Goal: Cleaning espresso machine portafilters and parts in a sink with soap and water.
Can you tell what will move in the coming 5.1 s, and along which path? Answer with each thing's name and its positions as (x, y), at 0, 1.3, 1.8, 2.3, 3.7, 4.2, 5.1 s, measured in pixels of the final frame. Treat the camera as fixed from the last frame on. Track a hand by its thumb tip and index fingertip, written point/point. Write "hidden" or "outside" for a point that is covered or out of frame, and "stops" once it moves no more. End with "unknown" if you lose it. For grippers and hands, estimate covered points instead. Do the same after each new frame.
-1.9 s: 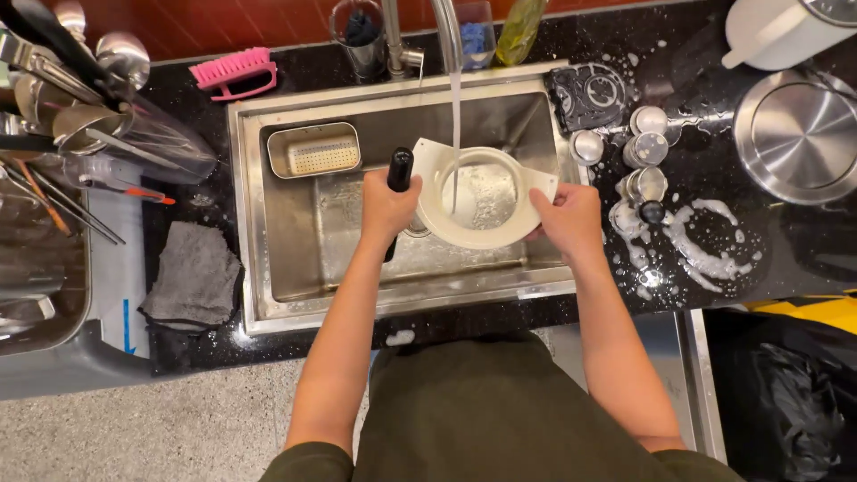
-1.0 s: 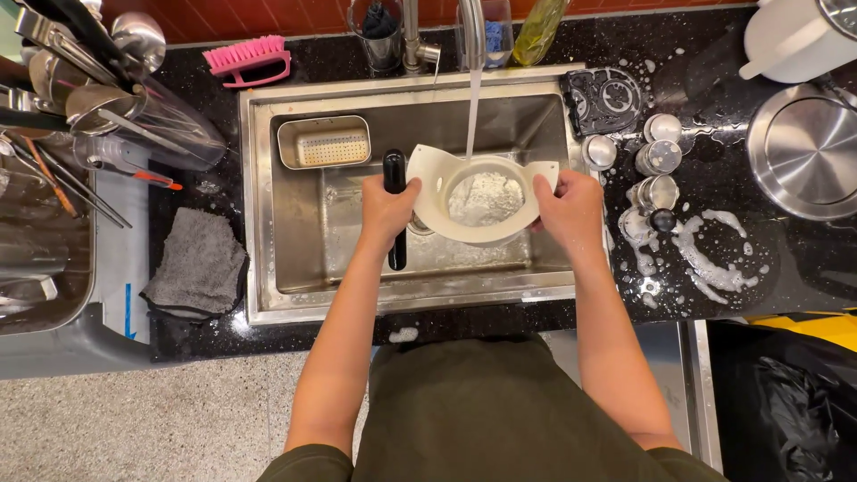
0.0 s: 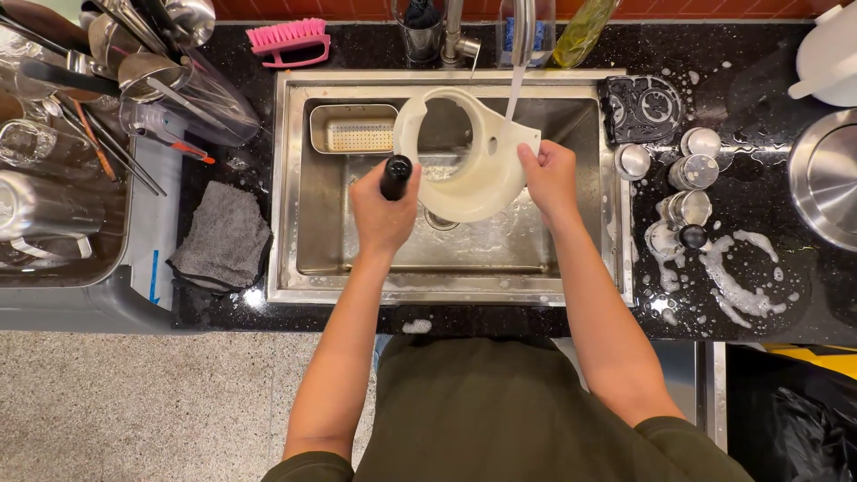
cream plastic knock box collar: (462, 155) (522, 171) (518, 173) (518, 176) (501, 192) (501, 207) (424, 219)
black knock bar: (394, 185) (442, 177) (442, 179) (442, 181) (460, 130) (478, 84) (264, 477)
steel faucet lever: (471, 50) (471, 50) (471, 50) (471, 50) (471, 50) (495, 46) hidden
left hand: (418, 166)/(408, 172) (470, 159)/(457, 169) (472, 161)/(459, 170) (470, 163)/(456, 174) (477, 100)/(474, 92) (495, 44)/(494, 44) (262, 449)/(264, 459)
right hand: (521, 147)/(519, 156) (698, 379)/(709, 342) (604, 131)/(609, 121) (727, 343)/(740, 321) (530, 198)/(526, 173) (540, 198)/(544, 184) (478, 234)/(457, 221)

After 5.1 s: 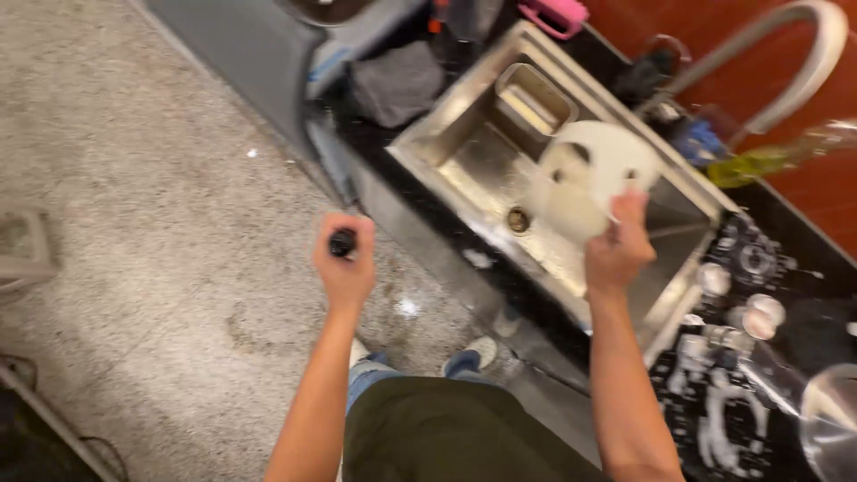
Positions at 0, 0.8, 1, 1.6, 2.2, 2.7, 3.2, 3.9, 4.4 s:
cream plastic knock box collar: (592, 179) (114, 183) outside outside outside outside outside outside outside
black knock bar: (343, 244) (36, 261) outside outside outside outside outside outside outside
left hand: (361, 224)/(353, 233) (46, 254)/(16, 255) outside outside outside outside outside outside outside
right hand: (619, 221)/(619, 197) (144, 168)/(117, 160) (9, 106)/outside outside outside outside outside outside outside

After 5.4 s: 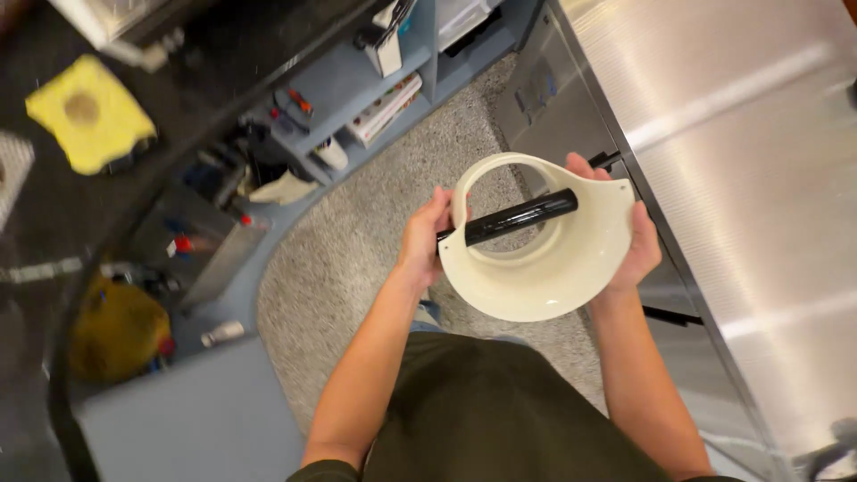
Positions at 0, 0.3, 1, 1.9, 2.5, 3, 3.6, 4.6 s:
cream plastic knock box collar: (536, 241) (541, 180) (579, 1) outside outside outside outside outside
black knock bar: (506, 221) (520, 165) outside outside outside outside outside outside
left hand: (437, 189)/(466, 197) (464, 125)/(486, 135) outside outside outside outside outside outside
right hand: (641, 206)/(594, 171) (660, 147)/(625, 108) outside outside outside outside outside outside

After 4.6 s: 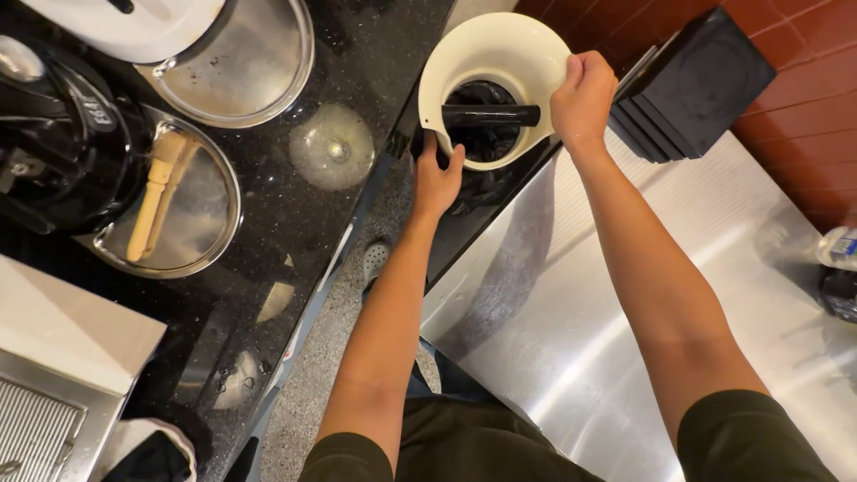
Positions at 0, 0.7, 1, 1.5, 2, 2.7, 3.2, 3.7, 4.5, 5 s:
cream plastic knock box collar: (493, 88) (486, 101) (482, 104) (475, 109) (473, 120) (479, 120) (475, 115) (476, 110) (487, 99) (491, 106)
black knock bar: (490, 115) (483, 129) (480, 130) (477, 134) (479, 142) (482, 144) (480, 139) (477, 132) (485, 127) (488, 133)
left hand: (462, 146)/(434, 118) (453, 158)/(435, 130) (451, 159)/(427, 128) (455, 170)/(439, 158) (468, 184)/(447, 175) (466, 184)/(447, 172) (465, 175)/(437, 160) (456, 164)/(432, 146) (458, 132)/(423, 103) (435, 106)/(429, 107)
right hand: (575, 58)/(570, 70) (564, 68)/(560, 74) (557, 71)/(550, 63) (541, 63)/(524, 43) (531, 69)/(515, 54) (545, 77)/(533, 52) (538, 70)/(525, 45) (543, 85)/(534, 53) (563, 92)/(563, 59) (561, 96)/(563, 63)

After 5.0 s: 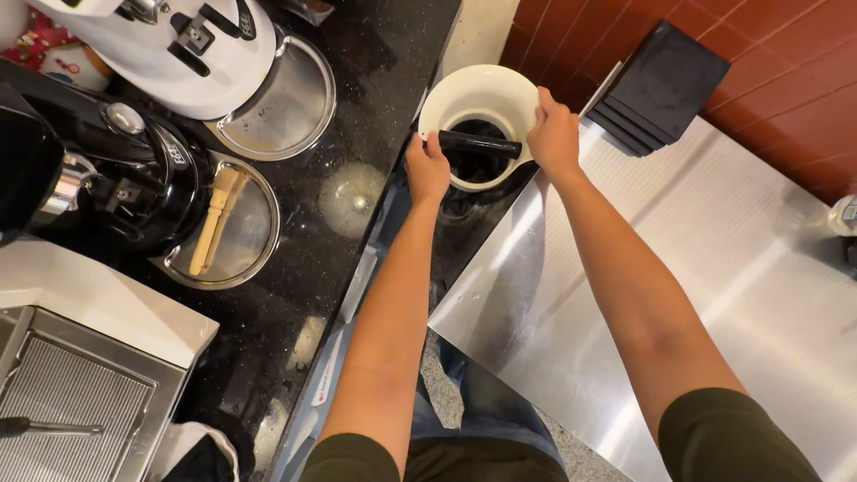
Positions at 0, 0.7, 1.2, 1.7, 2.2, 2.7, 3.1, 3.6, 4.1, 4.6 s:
cream plastic knock box collar: (479, 125) (473, 137) (478, 142) (478, 142) hidden hidden hidden hidden hidden hidden
black knock bar: (478, 143) (471, 157) (476, 167) hidden hidden hidden hidden hidden hidden hidden
left hand: (433, 130)/(429, 134) (435, 160)/(431, 170) (475, 269)/(477, 257) outside outside outside outside outside outside outside
right hand: (538, 108)/(535, 83) (522, 130)/(536, 99) (522, 355)/(518, 340) outside outside outside outside outside outside outside

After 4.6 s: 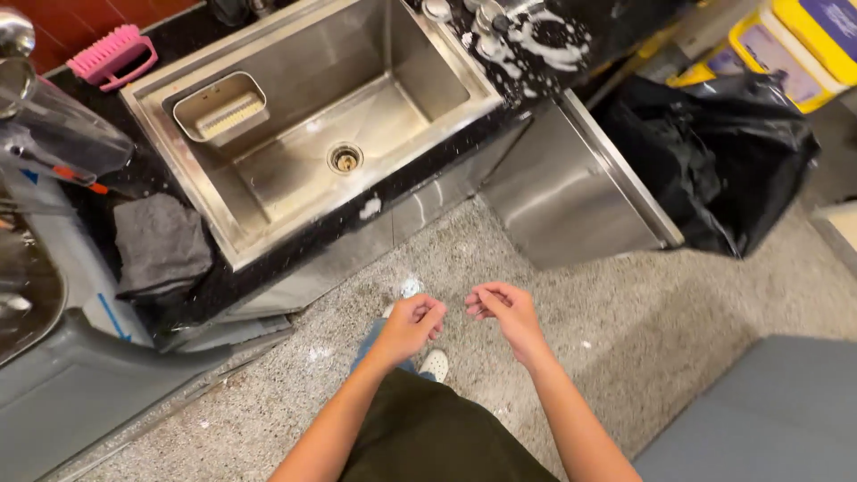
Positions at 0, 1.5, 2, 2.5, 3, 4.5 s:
steel tamper with black handle: (494, 33) outside (381, 20) (357, 43) (337, 21) (335, 18)
left hand: (442, 309)/(444, 314) (436, 90)/(440, 97) outside (306, 9)/(304, 9) (324, 31)/(342, 49) (329, 44)/(337, 41)
right hand: (483, 293)/(473, 290) (496, 35)/(502, 23) (399, 40)/(394, 47) (365, 54)/(367, 64) (332, 20)/(340, 34) (338, 25)/(327, 12)

